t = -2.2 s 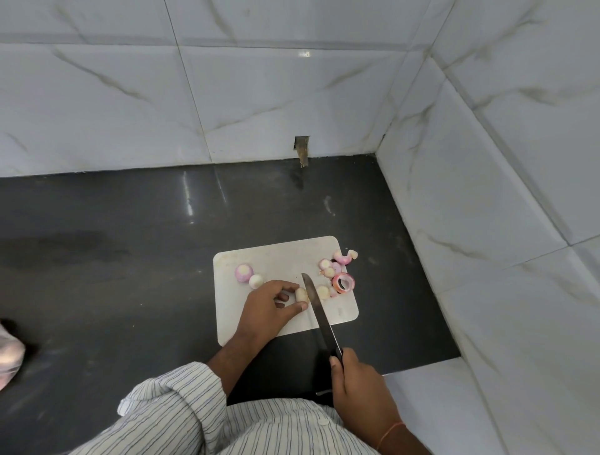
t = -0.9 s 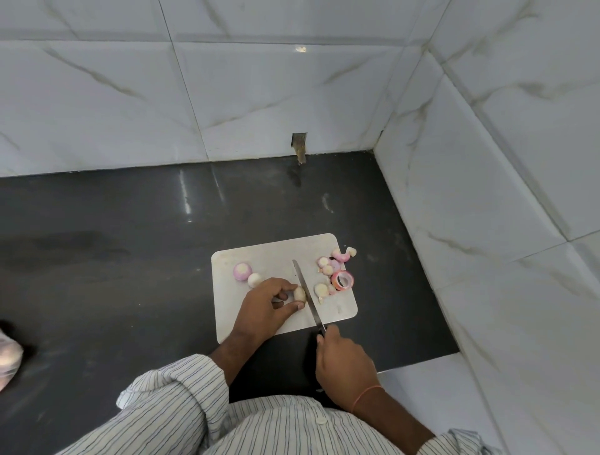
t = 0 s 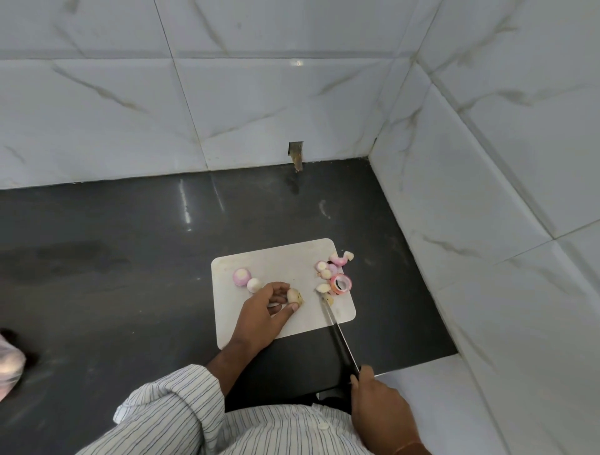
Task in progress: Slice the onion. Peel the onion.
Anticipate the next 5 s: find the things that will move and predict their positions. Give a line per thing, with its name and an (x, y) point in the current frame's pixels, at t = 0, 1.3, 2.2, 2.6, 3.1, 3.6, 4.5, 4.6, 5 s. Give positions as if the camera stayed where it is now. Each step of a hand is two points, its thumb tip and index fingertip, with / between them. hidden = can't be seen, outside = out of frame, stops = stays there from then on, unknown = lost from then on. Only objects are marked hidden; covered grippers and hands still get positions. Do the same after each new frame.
black-handled kitchen knife: (345, 346) (320, 335) (316, 325) (313, 323) (312, 323) (318, 311) (328, 322) stops
pale yellow onion: (294, 297) (292, 304) (295, 306) (294, 305) (294, 305) (298, 310) (321, 301) (325, 297) (333, 297)
left hand: (295, 305)/(290, 287) (293, 309)/(291, 299) (292, 311)/(291, 300) (294, 307)/(290, 299) (294, 309)/(292, 302) (296, 316)/(292, 306) (318, 308)/(315, 298) (323, 304)/(319, 292) (337, 309)/(331, 282)
right hand: (351, 372)/(356, 377) (326, 360)/(329, 361) (317, 340)/(324, 346) (313, 341)/(320, 348) (312, 341)/(318, 349) (323, 328)/(325, 346) (338, 319)/(341, 304) (334, 307)/(331, 289) (341, 296)/(333, 286)

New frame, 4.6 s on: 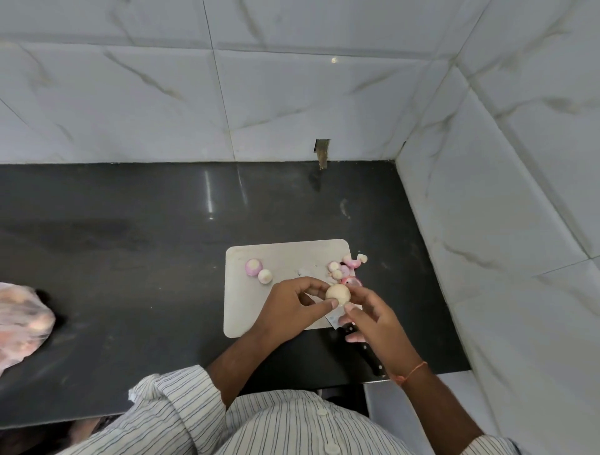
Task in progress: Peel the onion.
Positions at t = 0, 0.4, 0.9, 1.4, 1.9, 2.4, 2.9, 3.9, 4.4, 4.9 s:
pale yellow onion: (337, 295) (346, 295) (342, 288) (341, 289) (343, 295) (342, 292) (345, 293) (347, 297) (350, 296) (353, 288)
left hand: (335, 301)/(332, 289) (349, 307)/(345, 280) (346, 301)/(340, 278) (345, 303)/(336, 280) (349, 308)/(332, 292) (339, 293)/(334, 285) (339, 290)/(338, 286) (342, 299)/(345, 291) (337, 290)/(345, 284) (338, 280)/(345, 281)
right hand: (345, 305)/(344, 287) (353, 295)/(347, 284) (350, 287)/(340, 280) (350, 288)/(338, 281) (351, 295)/(340, 291) (347, 296)/(340, 281) (350, 295)/(346, 280) (349, 300)/(345, 284) (354, 300)/(351, 284) (359, 297)/(358, 278)

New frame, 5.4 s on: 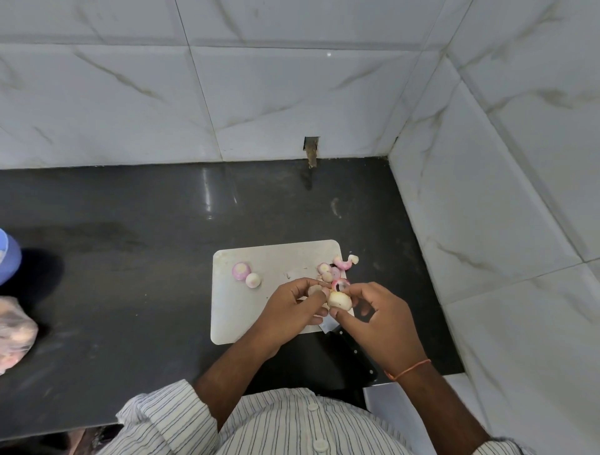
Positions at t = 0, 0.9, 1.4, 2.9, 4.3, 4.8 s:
pale yellow onion: (339, 301) (342, 297) (341, 294) (359, 284) (348, 285) (364, 275)
left hand: (325, 286)/(333, 289) (324, 283)/(333, 293) (319, 281)/(326, 293) (347, 289)/(352, 271) (319, 277)/(326, 279) (335, 273)/(350, 260)
right hand: (334, 307)/(340, 294) (337, 302)/(344, 288) (338, 298)/(343, 285) (360, 292)/(358, 278) (352, 292)/(342, 281) (367, 281)/(354, 276)

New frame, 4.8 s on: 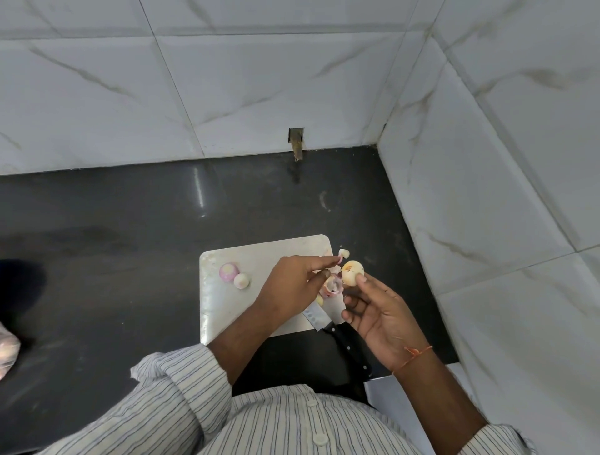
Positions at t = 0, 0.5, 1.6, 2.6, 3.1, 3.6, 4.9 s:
pale yellow onion: (352, 273) (347, 278) (331, 301) (343, 291) (338, 307) (350, 302) (244, 305)
curved pale onion peel: hidden hidden hidden hidden (333, 272) hidden (360, 280)
left hand: (323, 270)/(338, 256) (333, 276)/(338, 262) (318, 274)/(324, 282) (321, 267)/(331, 275) (320, 253)/(328, 264) (334, 271)/(340, 278) (241, 315)/(236, 300)
right hand: (356, 279)/(342, 274) (351, 279)/(335, 278) (336, 302)/(318, 304) (343, 296)/(332, 284) (337, 312)/(335, 292) (354, 310)/(352, 294) (244, 316)/(246, 301)

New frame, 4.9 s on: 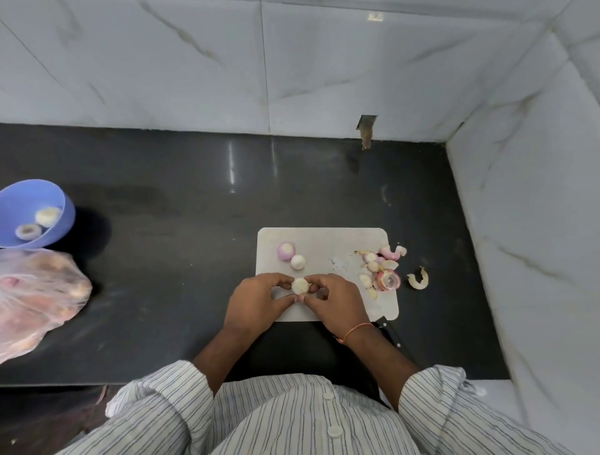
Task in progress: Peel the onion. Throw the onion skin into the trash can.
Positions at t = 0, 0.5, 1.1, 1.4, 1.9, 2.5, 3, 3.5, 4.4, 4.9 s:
bunch of onion skins and ends: (381, 269) (381, 269) (381, 269) (381, 269) (381, 269) (380, 270) (382, 271) (374, 276) (363, 267) (400, 241)
curved pale onion peel: (418, 280) (418, 280) (418, 280) (416, 283) (398, 277) (397, 276) (398, 280) (386, 276) hidden hidden
left hand: (298, 295)/(293, 280) (299, 294)/(285, 280) (373, 300)/(363, 252) (374, 295)/(366, 246) (365, 305)/(357, 257) (371, 283)/(363, 261) (371, 289)/(362, 247) (360, 286)/(360, 252) (345, 273)/(343, 245) (354, 271)/(349, 244)
right hand: (301, 296)/(303, 282) (323, 296)/(327, 278) (411, 299)/(435, 269) (409, 290)/(413, 270) (391, 287)/(392, 260) (390, 292)/(403, 234) (379, 297)/(406, 237) (364, 301)/(385, 243) (361, 271)/(359, 266) (391, 235)/(389, 232)

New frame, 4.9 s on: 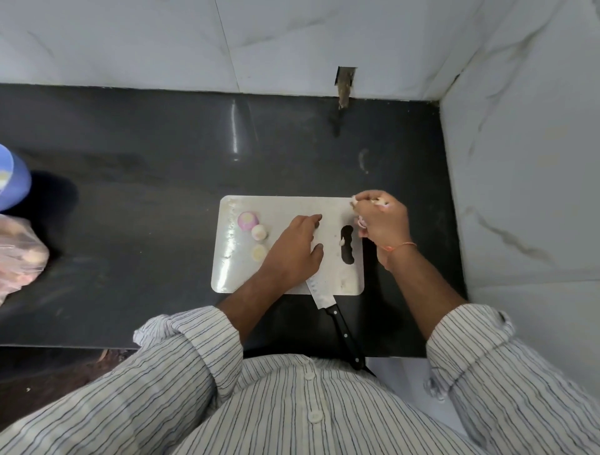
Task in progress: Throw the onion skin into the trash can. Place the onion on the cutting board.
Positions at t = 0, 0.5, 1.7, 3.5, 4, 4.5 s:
bunch of onion skins and ends: (368, 212) (381, 249) (223, 263) (160, 352) (160, 352) hidden
left hand: (318, 243)/(316, 214) (343, 240)/(344, 238) (135, 284)/(154, 262) unknown
right hand: (358, 205)/(356, 202) (373, 238)/(377, 236) (149, 283)/(152, 279) (11, 419)/(29, 418) unknown

